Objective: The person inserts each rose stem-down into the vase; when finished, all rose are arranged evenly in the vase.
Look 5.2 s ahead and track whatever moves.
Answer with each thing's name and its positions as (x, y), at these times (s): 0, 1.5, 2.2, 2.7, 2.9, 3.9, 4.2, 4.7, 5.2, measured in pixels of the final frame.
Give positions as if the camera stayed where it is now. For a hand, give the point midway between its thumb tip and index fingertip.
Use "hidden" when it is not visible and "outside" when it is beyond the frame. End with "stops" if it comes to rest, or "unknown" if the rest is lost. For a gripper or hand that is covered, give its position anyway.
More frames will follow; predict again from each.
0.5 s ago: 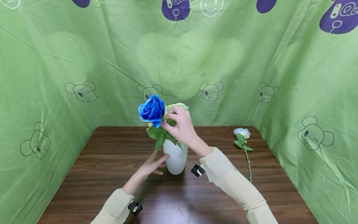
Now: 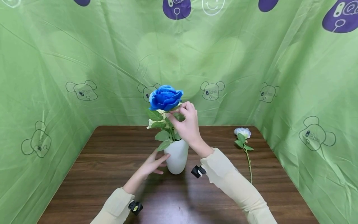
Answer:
blue rose: (166, 103) (158, 114) (160, 116) (162, 124) (164, 122) stops
right hand: (167, 114) (166, 125) (172, 130) (174, 136) (172, 134) (206, 122) (220, 130) (241, 139) (249, 156)

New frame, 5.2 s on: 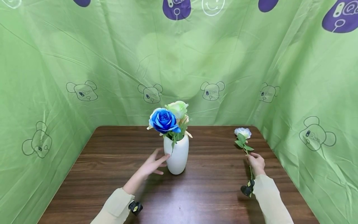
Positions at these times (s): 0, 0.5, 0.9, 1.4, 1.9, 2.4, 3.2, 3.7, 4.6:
pale bluish-white rose: (244, 141) (244, 141) (242, 142) (242, 135) (241, 121) (235, 108) (256, 83) (233, 62) (202, 103)
right hand: (250, 156) (251, 162) (249, 164) (242, 156) (233, 146) (225, 139) (225, 114) (206, 108) (180, 134)

